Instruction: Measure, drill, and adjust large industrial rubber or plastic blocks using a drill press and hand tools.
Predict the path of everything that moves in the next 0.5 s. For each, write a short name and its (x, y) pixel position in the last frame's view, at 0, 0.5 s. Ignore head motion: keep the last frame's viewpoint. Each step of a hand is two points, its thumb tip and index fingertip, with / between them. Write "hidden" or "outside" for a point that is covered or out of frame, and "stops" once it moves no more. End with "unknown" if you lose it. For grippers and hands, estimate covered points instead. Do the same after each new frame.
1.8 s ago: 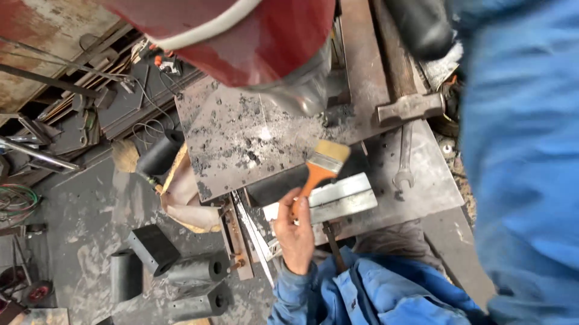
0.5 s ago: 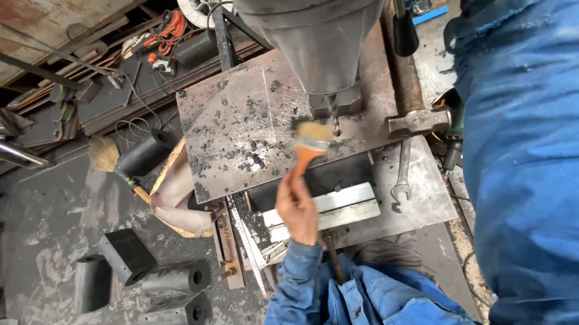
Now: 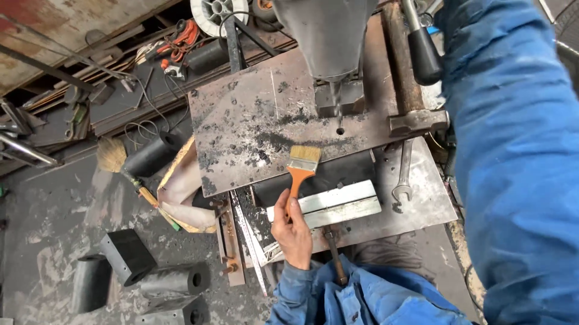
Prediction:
orange-handled paintbrush: (300, 171) (294, 152)
left hand: (294, 201)/(288, 191) (287, 181)/(281, 170)

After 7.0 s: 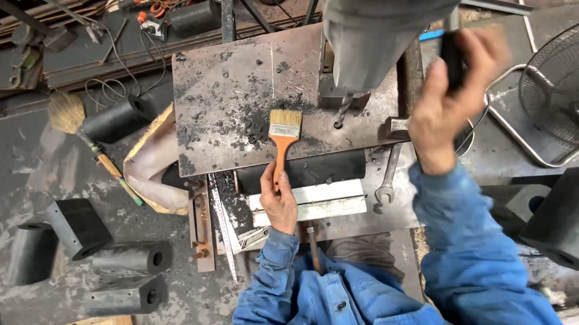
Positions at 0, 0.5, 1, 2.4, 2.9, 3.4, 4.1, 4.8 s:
drill press feed handle with black knobs: (452, 54) (419, 37) (469, 0) hidden hidden (490, 39) (423, 53) (511, 33)
right hand: (452, 43)/(470, 17) outside outside unknown

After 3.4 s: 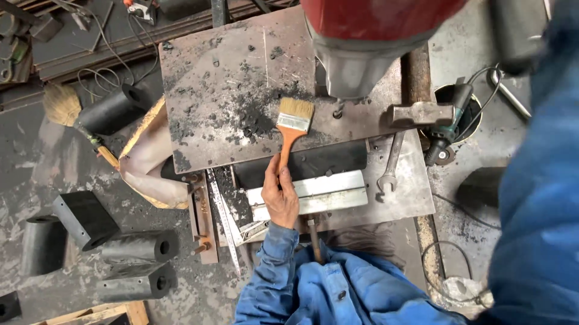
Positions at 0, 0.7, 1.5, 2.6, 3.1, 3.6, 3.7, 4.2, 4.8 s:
orange-handled paintbrush: (291, 130) (291, 134) (292, 133) (262, 126) stops
wooden-handled sledgehammer: (418, 86) (418, 86) (418, 86) (399, 88) (424, 166) (225, 204) (220, 170) (303, 84) (385, 70)
drill press feed handle with black knobs: (516, 32) (439, 45) (545, 28) outside (424, 27) (445, 52) (418, 34) (425, 33) outside
left hand: (284, 170)/(277, 157) (284, 168)/(277, 156) (286, 170)/(279, 156) (430, 150)/(425, 110) (407, 222)/(404, 187) (152, 262)/(169, 235) (149, 220)/(162, 201) (265, 82)/(265, 71) (301, 77)/(292, 55)
right hand: (560, 36)/(551, 23) outside/(426, 21) (513, 20)/outside (393, 9)/outside unknown

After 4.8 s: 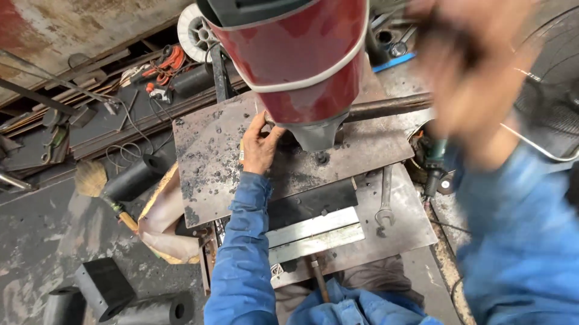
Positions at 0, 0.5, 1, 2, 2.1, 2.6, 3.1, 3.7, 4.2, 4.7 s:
wooden-handled sledgehammer: (355, 112) (359, 112) (372, 108) hidden hidden hidden hidden hidden hidden hidden
steel open-end wrench: (385, 197) (385, 197) (390, 188) (362, 288) (362, 287) (352, 277) (362, 305) (309, 323) (280, 315) outside
drill press feed handle with black knobs: (443, 41) (390, 87) hidden hidden hidden hidden hidden hidden hidden hidden
long hex-head clamp bolt: (320, 281) (320, 281) (320, 281) (307, 280) (307, 279) (307, 275) (312, 272) (311, 263) (316, 258) (321, 248)
left hand: (284, 125)/(275, 107) (281, 121)/(277, 112) (277, 213)/(276, 203) (294, 296)/(315, 278) (294, 296)/(315, 278) (307, 294)/(321, 279) (301, 288)/(320, 277) (319, 285)/(328, 286) (306, 274)/(326, 274) (293, 284)/(310, 272)
right hand: (424, 81)/(439, 39) (433, 137)/(438, 132) (381, 211)/(398, 200) (384, 294)/(384, 284) (382, 292)/(381, 283) (361, 277)/(366, 272) (380, 303)/(376, 291) (340, 286)/(341, 275) outside outside

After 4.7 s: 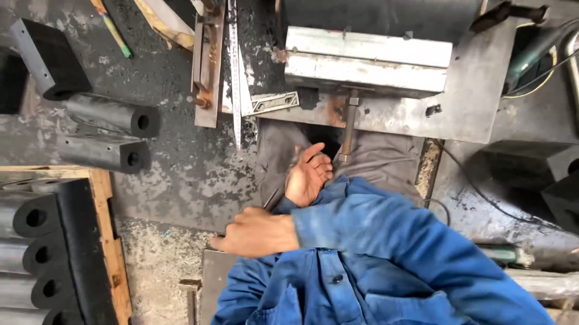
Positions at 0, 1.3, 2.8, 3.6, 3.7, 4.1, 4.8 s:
steel open-end wrench: (270, 200) hidden (396, 159) (286, 199) (314, 191) outside outside
long hex-head clamp bolt: (349, 129) (330, 137) (334, 138) (338, 141) (342, 143) (335, 142) (336, 145)
left hand: (300, 152)/(324, 149) (314, 165)/(324, 163) (303, 149)/(345, 150) (311, 157)/(327, 166) (314, 157)/(328, 167) (329, 154)/(340, 178) (326, 161)/(336, 173)
right hand: (238, 242)/(231, 237) (229, 177)/(225, 139) (487, 139)/(455, 150) (227, 251)/(225, 236) (225, 261)/(213, 242) outside outside

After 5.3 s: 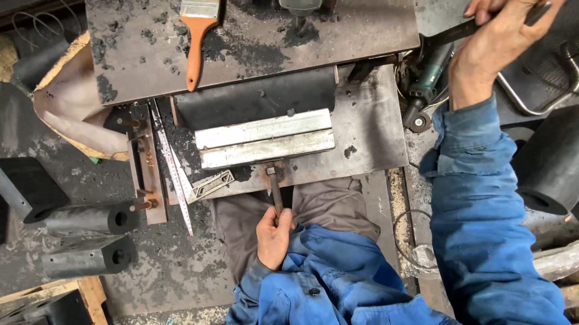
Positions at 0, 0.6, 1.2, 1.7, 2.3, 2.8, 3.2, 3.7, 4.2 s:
steel open-end wrench: (466, 29) (453, 30) (405, 86) (435, 29) (418, 108) (351, 154) (340, 166) stops
short dark clamp bolt: (398, 58) hidden hidden hidden hidden hidden (377, 71) (381, 67) (382, 68)
right hand: outside outside (415, 119)/(420, 112) (446, 22)/(445, 12) (424, 133)/(435, 141) (365, 171)/(364, 176) (400, 56)/(388, 71) (402, 63)/(397, 66) (402, 62)/(398, 60)

